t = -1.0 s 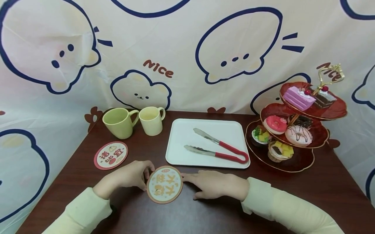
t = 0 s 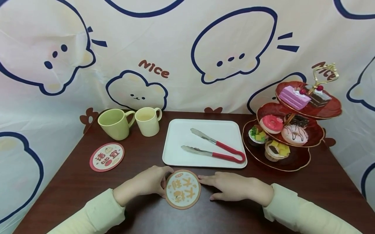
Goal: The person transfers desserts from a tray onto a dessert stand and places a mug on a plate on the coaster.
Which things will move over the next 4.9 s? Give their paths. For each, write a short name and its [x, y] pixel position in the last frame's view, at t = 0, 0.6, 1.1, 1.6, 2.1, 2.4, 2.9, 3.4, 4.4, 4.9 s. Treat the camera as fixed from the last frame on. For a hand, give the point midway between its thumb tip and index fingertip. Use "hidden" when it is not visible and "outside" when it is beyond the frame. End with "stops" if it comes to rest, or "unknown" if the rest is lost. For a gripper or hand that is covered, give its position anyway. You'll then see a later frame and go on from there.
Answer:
orange-rimmed round coaster: [183, 189] [191, 189] [197, 190] [203, 190] [207, 191] [208, 193] [211, 194] [216, 195] [229, 195] [239, 195]
left hand: [167, 186] [175, 186] [181, 186] [188, 186] [191, 186] [189, 180] [175, 153] [161, 143] [146, 133] [144, 131]
right hand: [200, 189] [205, 187] [210, 185] [212, 184] [214, 183] [216, 184] [220, 185] [223, 185] [236, 185] [245, 186]

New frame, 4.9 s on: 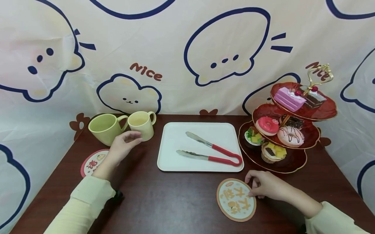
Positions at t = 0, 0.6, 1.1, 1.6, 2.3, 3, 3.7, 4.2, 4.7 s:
orange-rimmed round coaster: [236, 200] [247, 202] [252, 202] [259, 203] [270, 203] [280, 201] [290, 198] hidden hidden
left hand: [138, 136] [134, 134] [129, 131] [130, 127] [134, 122] stops
right hand: [243, 190] [253, 191] [259, 192] [267, 193] [279, 194] [288, 192] [296, 188] unknown

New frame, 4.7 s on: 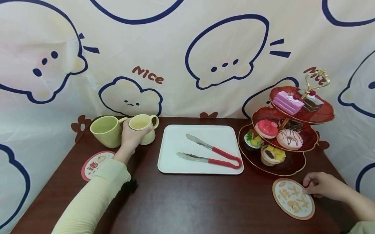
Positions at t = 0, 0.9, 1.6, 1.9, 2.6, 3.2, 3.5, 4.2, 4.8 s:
pale yellow mug: [142, 129] [143, 131] [144, 134] [144, 136] [148, 142] [153, 148] [157, 151] [167, 158] [181, 167]
left hand: [138, 124] [138, 125] [139, 128] [140, 131] [144, 136] [149, 143] [154, 146] [165, 153] [179, 163]

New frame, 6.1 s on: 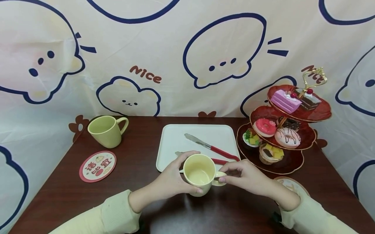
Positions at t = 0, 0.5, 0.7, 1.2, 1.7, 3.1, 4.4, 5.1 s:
pale yellow mug: [199, 174] [204, 166] [206, 167] [222, 163] [240, 166] [288, 174] [301, 190] [301, 189]
left hand: [198, 170] [202, 163] [199, 159] [170, 141] [147, 138] [117, 147] unknown
right hand: [215, 179] [219, 171] [222, 170] [239, 165] [259, 169] [305, 181] [322, 197] [322, 196]

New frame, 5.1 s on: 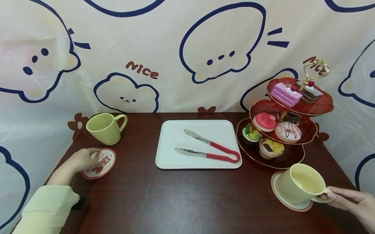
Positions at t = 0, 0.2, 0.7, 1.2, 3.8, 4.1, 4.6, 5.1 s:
red-rimmed round coaster: [99, 164] [99, 164] [99, 165] hidden [118, 178] [121, 181] [127, 183] [134, 187]
right hand: [323, 192] [322, 192] [321, 193] [320, 187] [219, 185] [210, 184] [202, 186] [192, 189]

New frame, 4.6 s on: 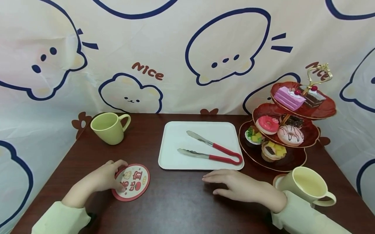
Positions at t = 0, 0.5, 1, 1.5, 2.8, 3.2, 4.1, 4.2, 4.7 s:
red-rimmed round coaster: [131, 182] [139, 185] [146, 186] [152, 189] [170, 193] [174, 193] [183, 192] [183, 192] [186, 191]
left hand: [123, 177] [129, 180] [136, 183] [141, 186] [156, 189] [159, 189] [168, 188] [169, 188] [172, 188]
right hand: [204, 187] [195, 189] [187, 194] [186, 197] [190, 195] [192, 195] [195, 189] [195, 188] [197, 184]

